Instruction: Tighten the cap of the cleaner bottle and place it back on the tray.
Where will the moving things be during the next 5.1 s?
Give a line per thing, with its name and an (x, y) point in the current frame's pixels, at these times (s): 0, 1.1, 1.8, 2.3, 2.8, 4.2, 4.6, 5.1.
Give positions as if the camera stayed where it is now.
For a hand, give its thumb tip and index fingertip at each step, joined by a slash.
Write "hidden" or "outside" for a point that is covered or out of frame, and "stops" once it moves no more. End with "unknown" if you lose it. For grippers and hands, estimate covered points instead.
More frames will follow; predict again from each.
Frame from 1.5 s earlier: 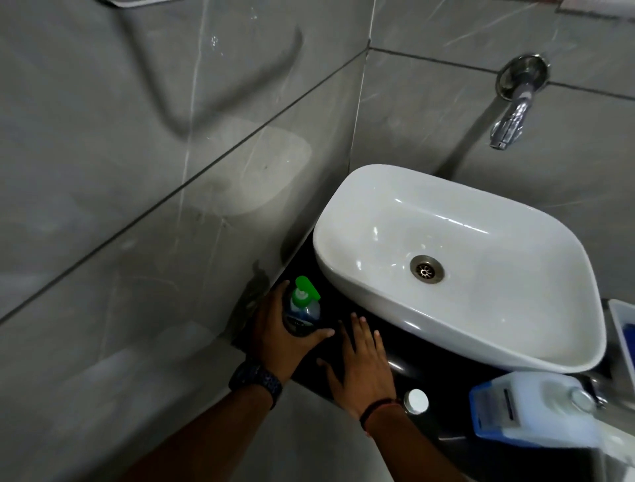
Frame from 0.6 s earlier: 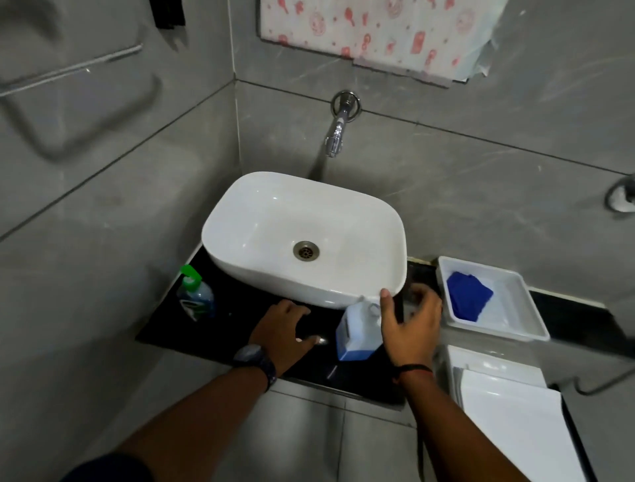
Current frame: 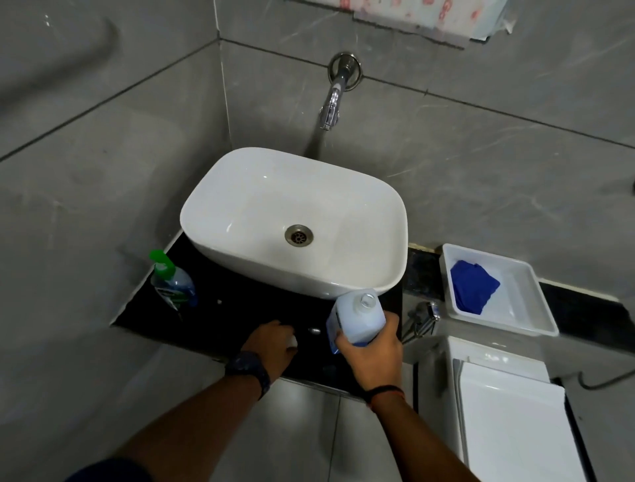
translucent bottle of blue cleaner: (356, 320) (357, 319) (350, 327) (365, 318) (364, 325) (507, 217) (540, 261) (530, 270)
white bottle cap: (292, 341) (344, 292) (361, 286) (373, 281) (372, 288) (552, 193) (567, 242) (553, 258)
left hand: (298, 340)/(295, 331) (361, 303)/(373, 282) (367, 277)/(339, 273) (341, 272)/(355, 264) (379, 306)/(380, 280) (500, 241)/(486, 214) (496, 269)/(492, 238) (479, 283)/(456, 250)
right hand: (337, 336)/(372, 315) (337, 339)/(367, 296) (337, 345)/(363, 301) (352, 337)/(383, 299) (354, 347)/(379, 301) (508, 206)/(532, 204) (537, 251)/(563, 247) (526, 267)/(551, 260)

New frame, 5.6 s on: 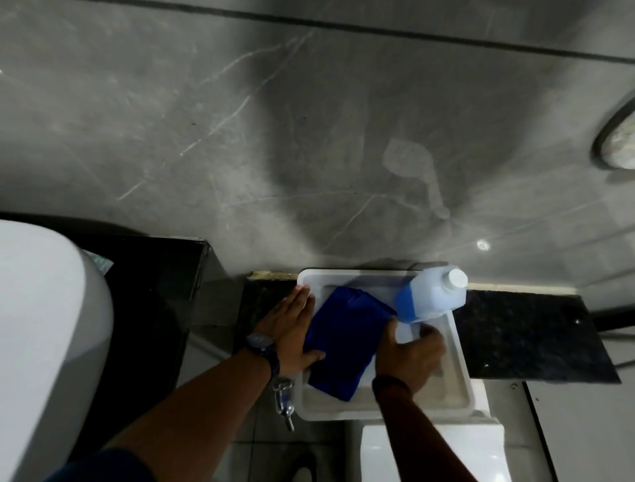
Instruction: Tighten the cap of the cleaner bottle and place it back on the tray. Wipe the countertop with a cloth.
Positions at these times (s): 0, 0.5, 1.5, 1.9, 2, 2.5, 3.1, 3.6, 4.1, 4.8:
blue cloth: (346, 340) (345, 336) outside outside outside outside outside outside outside outside
left hand: (328, 347)/(315, 287) (305, 364)/(300, 308) outside outside outside outside outside outside outside outside
right hand: (382, 319)/(416, 329) (352, 334)/(361, 322) outside outside outside outside outside outside outside outside

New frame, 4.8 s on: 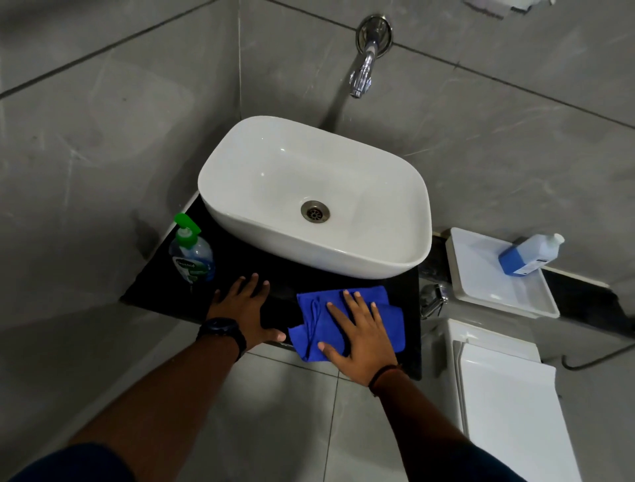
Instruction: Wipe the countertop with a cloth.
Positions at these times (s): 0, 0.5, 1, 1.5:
blue cloth: (347, 322) (354, 316) (469, 305) (516, 233)
left hand: (284, 332)/(266, 278) (284, 333)/(267, 278) (416, 323)/(404, 303) (479, 267)/(469, 250)
right hand: (320, 346)/(332, 305) (338, 326)/(341, 324) (517, 282)/(508, 288) (522, 238)/(522, 240)

